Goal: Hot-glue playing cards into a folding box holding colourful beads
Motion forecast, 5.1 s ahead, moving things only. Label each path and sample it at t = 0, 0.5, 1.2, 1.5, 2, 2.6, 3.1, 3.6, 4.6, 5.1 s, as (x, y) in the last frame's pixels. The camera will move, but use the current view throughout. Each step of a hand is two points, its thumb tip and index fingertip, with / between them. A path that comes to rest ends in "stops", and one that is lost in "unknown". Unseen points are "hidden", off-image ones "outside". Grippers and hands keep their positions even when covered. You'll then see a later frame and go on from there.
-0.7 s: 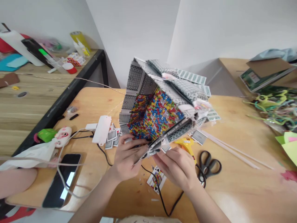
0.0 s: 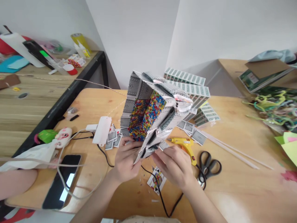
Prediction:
playing-card box with colourful bead-patterned bottom: (154, 114) (146, 126) (149, 127) (148, 125) (149, 118) (151, 122) (151, 123) (155, 122) (157, 119) (157, 119)
left hand: (144, 153)/(147, 158) (149, 152)/(152, 150) (149, 152)/(153, 151) (148, 150)/(153, 149) (148, 149)/(152, 147) (148, 150)/(151, 150) (145, 153)/(149, 152) (146, 142)/(146, 147) (146, 126)/(138, 134) (147, 125)/(139, 134)
right hand: (156, 155)/(155, 152) (157, 144)/(153, 139) (159, 143)/(156, 140) (159, 142)/(155, 139) (160, 141)/(154, 136) (160, 142)/(156, 137) (158, 145)/(156, 140) (161, 140)/(159, 136) (161, 130)/(160, 126) (161, 129)/(160, 126)

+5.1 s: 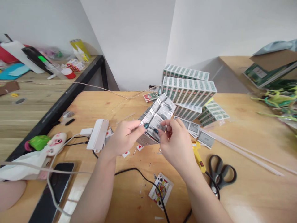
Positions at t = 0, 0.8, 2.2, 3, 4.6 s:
left hand: (145, 127)/(136, 137) (144, 127)/(134, 136) (145, 127)/(138, 135) (150, 134)/(145, 139) (153, 139)/(152, 141)

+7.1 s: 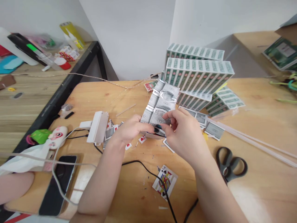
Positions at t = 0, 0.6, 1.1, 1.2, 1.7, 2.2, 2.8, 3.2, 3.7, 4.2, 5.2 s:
playing-card box with colourful bead-patterned bottom: (160, 108) (159, 109) (160, 109) (160, 109) (163, 109) (158, 104) (143, 105) (145, 117) (146, 93) (145, 87) (153, 96)
left hand: (156, 131)/(158, 128) (156, 138)/(156, 132) (161, 135)/(162, 128) (161, 134)/(163, 126) (157, 132)/(158, 129) (155, 128)/(158, 123) (150, 129)/(152, 120) (152, 130)/(157, 121) (155, 134)/(160, 133) (155, 134)/(160, 136) (103, 125)/(105, 111)
right hand: (165, 125)/(164, 120) (164, 125)/(163, 121) (165, 124)/(164, 122) (165, 124)/(165, 122) (163, 125)/(165, 123) (164, 117)/(166, 111) (161, 124)/(160, 114) (162, 114)/(147, 115) (163, 131)/(152, 108) (163, 129)/(155, 95) (182, 105)/(171, 99)

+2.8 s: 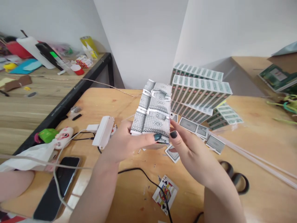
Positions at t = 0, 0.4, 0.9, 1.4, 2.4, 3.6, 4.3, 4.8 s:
playing-card box with colourful bead-patterned bottom: (153, 114) (153, 125) (157, 105) (156, 99) (161, 107) (149, 111) (164, 112) (155, 122)
left hand: (159, 137)/(160, 128) (158, 138)/(164, 129) (162, 141)/(167, 141) (162, 141)/(167, 143) (120, 129)/(127, 118) (125, 115)/(128, 118) (119, 109)/(128, 94) (126, 113)/(132, 100)
right hand: (168, 133)/(165, 123) (169, 124)/(154, 123) (171, 139)/(161, 118) (171, 137)/(163, 106) (187, 117)/(177, 111) (174, 143)/(173, 108) (192, 123)/(178, 107) (194, 120)/(172, 114)

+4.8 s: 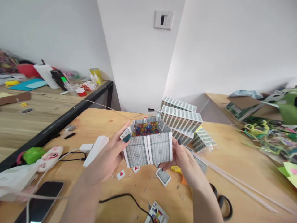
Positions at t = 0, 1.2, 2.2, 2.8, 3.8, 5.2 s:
playing-card box with colourful bead-patterned bottom: (148, 141) (151, 146) (149, 141) (149, 143) (152, 140) (154, 141)
left hand: (129, 134)/(131, 123) (151, 154)/(153, 144) (147, 143)/(150, 144) (151, 156)/(155, 140) (152, 150)/(154, 148) (154, 153)/(157, 146)
right hand: (174, 140)/(161, 136) (166, 143)/(169, 130) (155, 151)/(151, 140) (160, 152)/(153, 142) (160, 150)/(159, 136) (161, 156)/(161, 138)

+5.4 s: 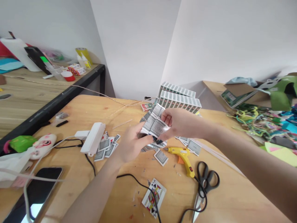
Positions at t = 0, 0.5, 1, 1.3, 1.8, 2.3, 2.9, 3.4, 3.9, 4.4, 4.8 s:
playing-card box with colourful bead-patterned bottom: (154, 127) (153, 128) (153, 128) (150, 133) (145, 140) (143, 136) (143, 134) (143, 135) (141, 131) stops
left hand: (154, 138)/(156, 133) (150, 134)/(152, 123) (143, 131)/(136, 119) (135, 141)/(131, 141) (124, 166)/(123, 161) (131, 169)/(132, 162) (134, 169)/(134, 160) (136, 167)/(137, 161) (139, 167)/(138, 156) (139, 162)/(136, 152) (138, 155)/(139, 155)
right hand: (160, 137)/(165, 126) (163, 126)/(162, 127) (163, 127)/(164, 130) (157, 142)/(156, 143) (148, 167)/(147, 162) (149, 164)/(148, 159) (150, 159)/(150, 156) (151, 161)/(150, 157) (149, 157)/(149, 152) (147, 155)/(147, 151) (147, 151)/(147, 150)

